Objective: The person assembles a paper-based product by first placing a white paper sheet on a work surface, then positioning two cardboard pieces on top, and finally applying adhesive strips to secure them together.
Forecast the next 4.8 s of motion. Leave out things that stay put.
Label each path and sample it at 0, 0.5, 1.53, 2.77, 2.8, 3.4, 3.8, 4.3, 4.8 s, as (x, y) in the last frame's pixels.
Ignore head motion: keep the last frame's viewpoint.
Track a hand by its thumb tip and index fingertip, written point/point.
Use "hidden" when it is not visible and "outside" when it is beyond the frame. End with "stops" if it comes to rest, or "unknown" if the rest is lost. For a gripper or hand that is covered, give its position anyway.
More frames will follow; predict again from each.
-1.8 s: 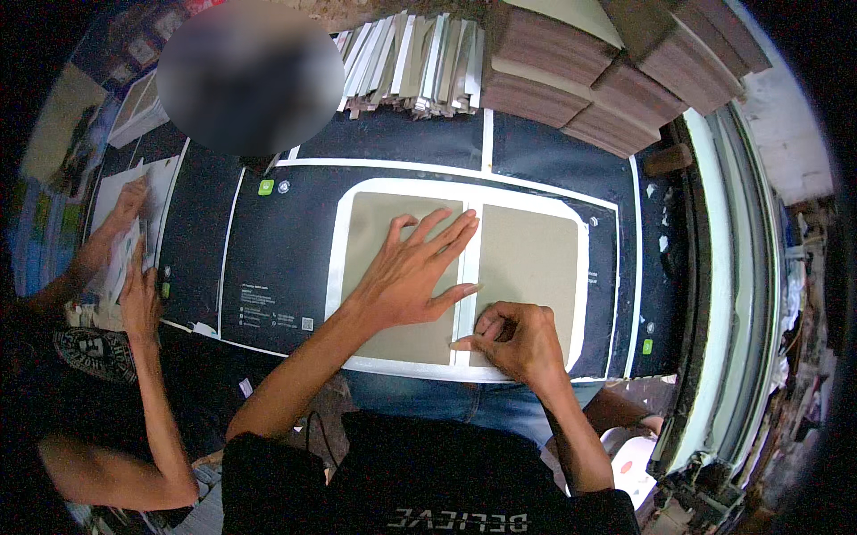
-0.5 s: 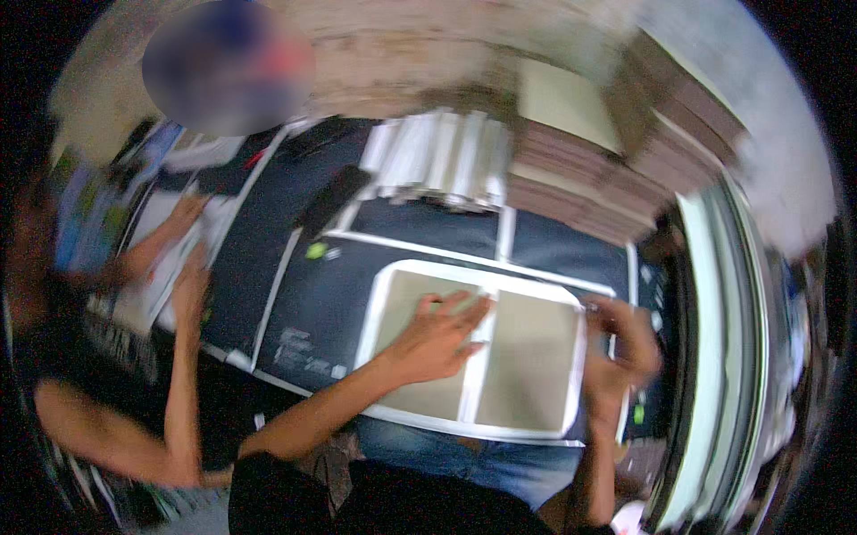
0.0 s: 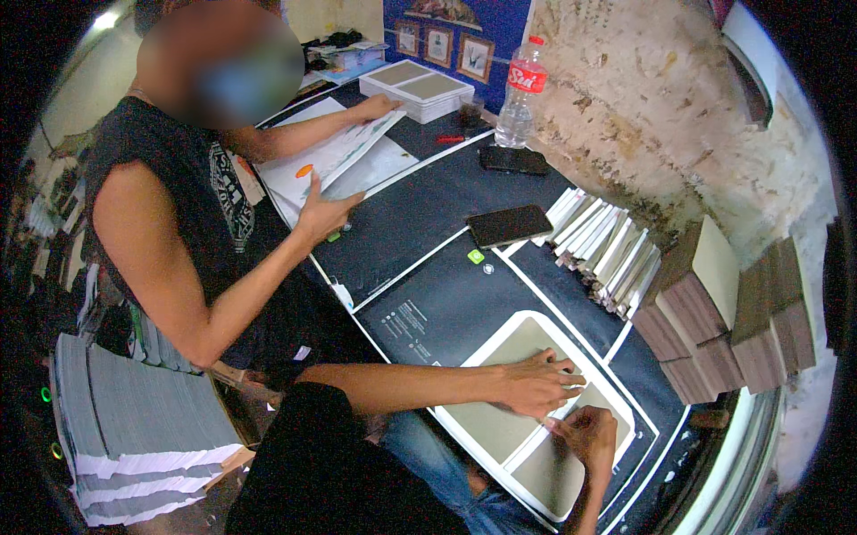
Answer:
left hand: (552, 418)/(574, 394) (515, 464)/(548, 397) (493, 466)/(535, 393) (592, 430)/(618, 408) (593, 431)/(619, 408) (610, 429)/(639, 414) (606, 437)/(640, 412) (601, 435)/(628, 415) (600, 433)/(618, 421)
right hand: (548, 424)/(567, 427) (546, 429)/(568, 430) (573, 372)/(581, 382) (620, 429)/(623, 420) (621, 428)/(622, 420) (612, 436)/(622, 429) (626, 448)/(653, 422) (615, 441)/(646, 400) (618, 434)/(663, 403)

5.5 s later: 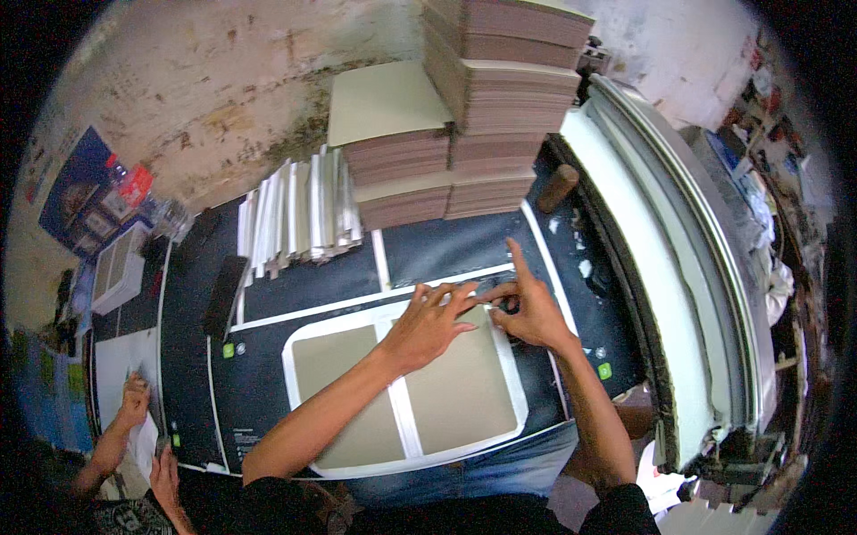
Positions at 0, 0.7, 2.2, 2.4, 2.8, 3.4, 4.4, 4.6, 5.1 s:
left hand: (472, 326)/(473, 284) (472, 323)/(477, 289) (476, 303)/(492, 271) (470, 307)/(486, 276) (469, 338)/(480, 288) (472, 345)/(475, 294) (316, 360)/(286, 337) (326, 357)/(296, 333) (301, 344)/(298, 333)
right hand: (497, 312)/(516, 237) (496, 311)/(484, 243) (499, 304)/(528, 250) (501, 302)/(528, 250) (498, 326)/(519, 265) (490, 341)/(495, 287) (372, 393)/(367, 379) (361, 374)/(359, 360) (321, 331)/(312, 320)

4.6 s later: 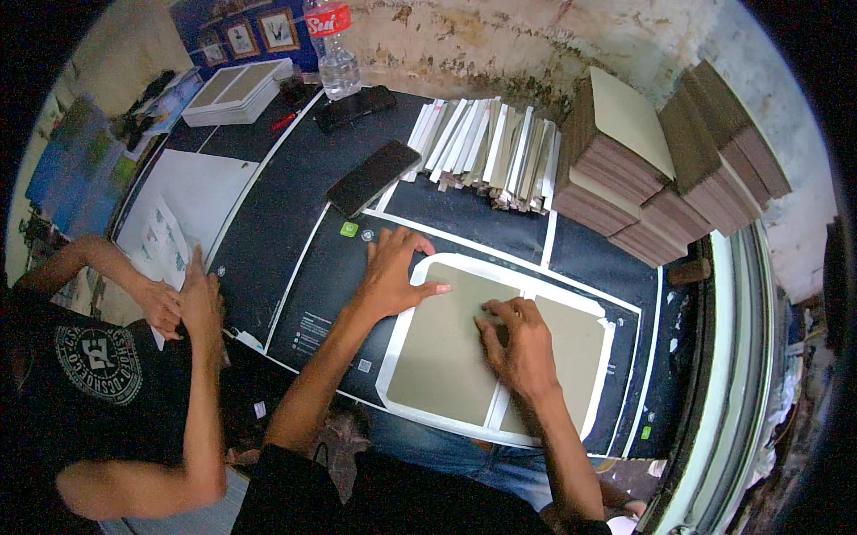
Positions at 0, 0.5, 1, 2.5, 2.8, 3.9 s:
left hand: (443, 291)/(428, 253) (424, 265)/(429, 253) (421, 267)/(426, 249) (421, 266)/(414, 226) (422, 268)/(404, 215) (420, 271)/(393, 215)
right hand: (482, 327)/(485, 313) (455, 265)/(451, 249) (454, 265)/(445, 246) (455, 267)/(440, 256) (457, 287)/(440, 261) (451, 269)/(436, 258)

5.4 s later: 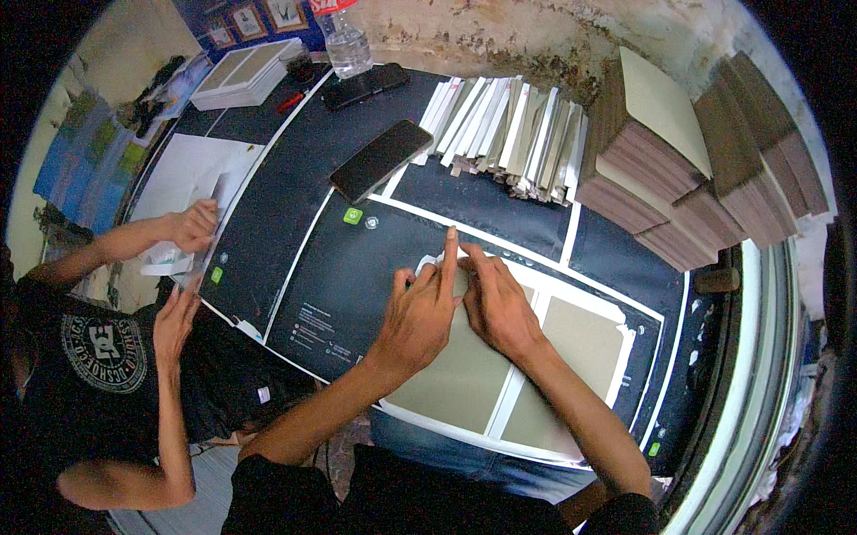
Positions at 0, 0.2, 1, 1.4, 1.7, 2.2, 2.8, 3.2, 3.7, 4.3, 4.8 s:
left hand: (455, 304)/(443, 231) (453, 314)/(429, 240) (450, 302)/(443, 235) (450, 307)/(398, 230) (441, 308)/(418, 228) (453, 310)/(428, 223) (456, 315)/(443, 231) (449, 314)/(424, 235) (373, 362)/(333, 326) (377, 257)/(327, 225) (387, 201)/(323, 174)
right hand: (470, 294)/(468, 243) (474, 289)/(468, 226) (479, 294)/(475, 225) (466, 296)/(450, 233) (458, 303)/(447, 239) (474, 288)/(490, 228) (472, 288)/(495, 228) (459, 302)/(456, 235) (458, 305)/(464, 234) (453, 304)/(452, 242) (455, 301)/(471, 239)

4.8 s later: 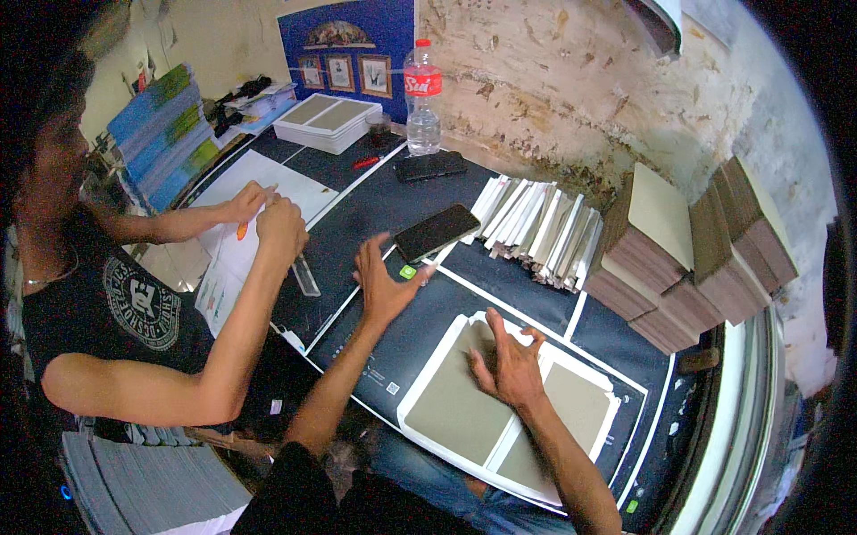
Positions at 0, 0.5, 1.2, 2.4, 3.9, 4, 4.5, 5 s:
white paper cover with two cardboard panels: (517, 409) (517, 409) (517, 409) (517, 409) (450, 406) (415, 382) (343, 327) (339, 335)
left hand: (429, 267)/(382, 232) (422, 192)/(378, 153) (417, 174)/(394, 155) (420, 189)/(391, 157) (361, 398)/(355, 386) (326, 376)/(320, 367) (263, 334)/(258, 331) (474, 317)/(459, 277)
right hand: (471, 356)/(492, 307) (465, 365)/(486, 316) (463, 361)/(480, 316) (461, 363)/(479, 321) (457, 390)/(476, 340) (498, 382)/(512, 347) (573, 400)/(565, 405) (569, 401)/(566, 405)

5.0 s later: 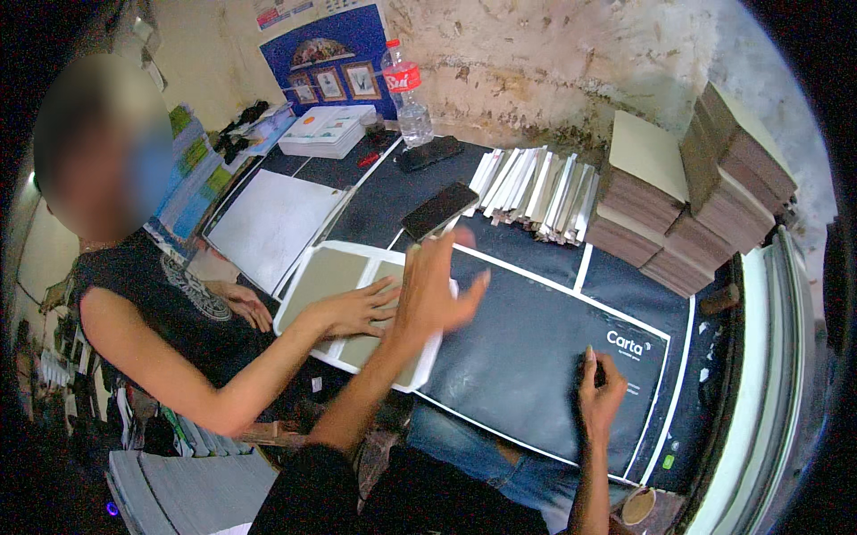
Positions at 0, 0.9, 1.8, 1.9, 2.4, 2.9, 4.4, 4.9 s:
black smartphone: (439, 211) (433, 177) hidden hidden hidden hidden hidden hidden
left hand: (481, 279)/(461, 244) (419, 204)/(405, 179) (473, 176)/(473, 151) (536, 204)/(540, 178) (632, 366)/(640, 352) (681, 382)/(674, 375) (761, 406)/(771, 390) (756, 444)/(781, 425)
right hand: (590, 354)/(589, 359) (586, 367)/(596, 357) (570, 457)/(580, 448) (579, 505)/(580, 503) outside unknown

